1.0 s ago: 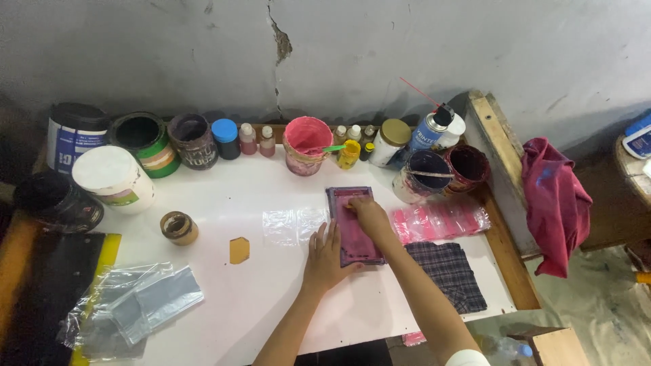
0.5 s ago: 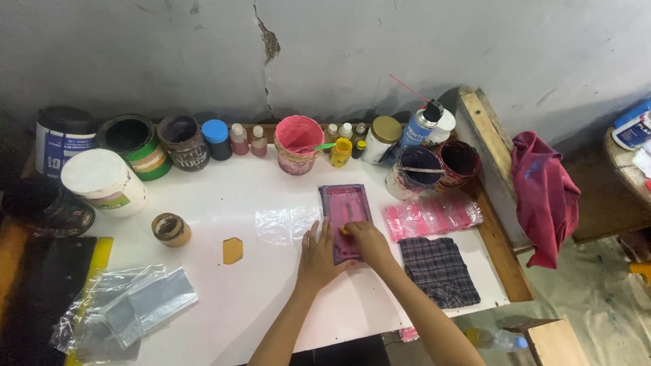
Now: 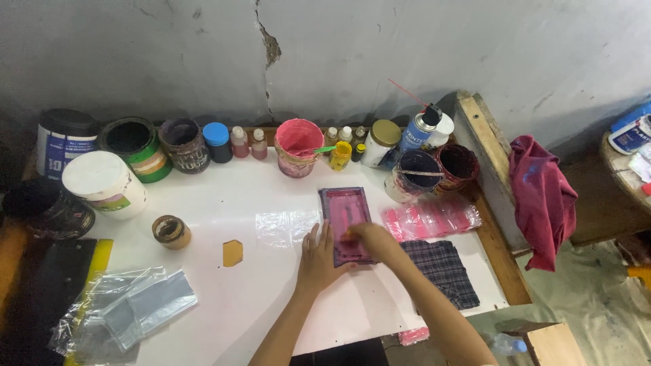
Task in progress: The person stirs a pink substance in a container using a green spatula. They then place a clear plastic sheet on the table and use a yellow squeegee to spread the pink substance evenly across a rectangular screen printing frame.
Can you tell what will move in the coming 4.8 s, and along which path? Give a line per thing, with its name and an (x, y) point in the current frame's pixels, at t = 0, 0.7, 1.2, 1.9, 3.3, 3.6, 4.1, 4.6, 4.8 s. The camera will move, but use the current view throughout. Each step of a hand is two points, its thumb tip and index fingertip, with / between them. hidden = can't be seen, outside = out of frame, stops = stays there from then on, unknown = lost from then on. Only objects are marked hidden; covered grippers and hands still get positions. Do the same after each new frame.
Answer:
small yellow squeegee: (347, 236) (347, 221) (353, 253) (335, 211) (344, 245) (345, 205) (346, 220) (350, 249) (354, 226)
left hand: (358, 268)/(332, 226) (357, 267)/(332, 227) (357, 269)/(332, 228) (357, 267)/(332, 226) (331, 226)/(328, 203) stops
right hand: (356, 239)/(347, 237) (356, 226)/(346, 222) (364, 256)/(355, 253) (345, 215)/(332, 210) (351, 251)/(342, 246) (353, 206)/(342, 204) (353, 225)/(344, 220) (359, 252)/(350, 249) (355, 232)/(352, 228)

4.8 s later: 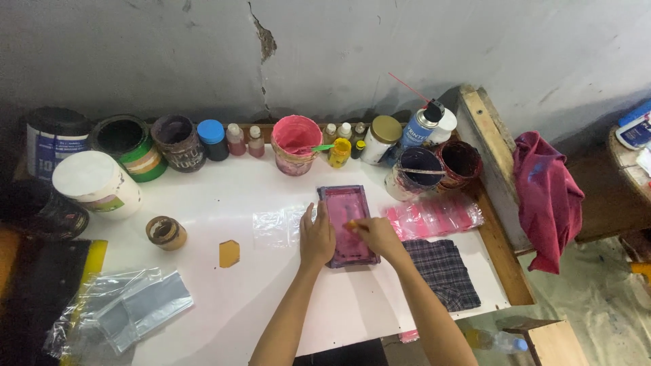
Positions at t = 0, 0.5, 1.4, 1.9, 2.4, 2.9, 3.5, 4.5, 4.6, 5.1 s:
small yellow squeegee: (351, 225) (344, 223) (337, 209) (343, 238) (347, 211) (344, 214) (347, 233) (349, 228) (356, 218) (346, 210)
left hand: (328, 224)/(323, 203) (328, 223)/(324, 203) (327, 223)/(324, 203) (327, 223)/(323, 204) (327, 222)/(323, 204) (327, 223)/(323, 203) (339, 240)/(326, 218) (363, 269)/(328, 226) stops
right hand: (353, 231)/(349, 227) (343, 225)/(345, 228) (343, 213)/(334, 208) (346, 246)/(338, 241) (355, 212)/(343, 211) (352, 219)/(341, 215) (358, 237)/(347, 234) (347, 235)/(348, 233) (350, 219)/(355, 226) (345, 209)/(351, 215)

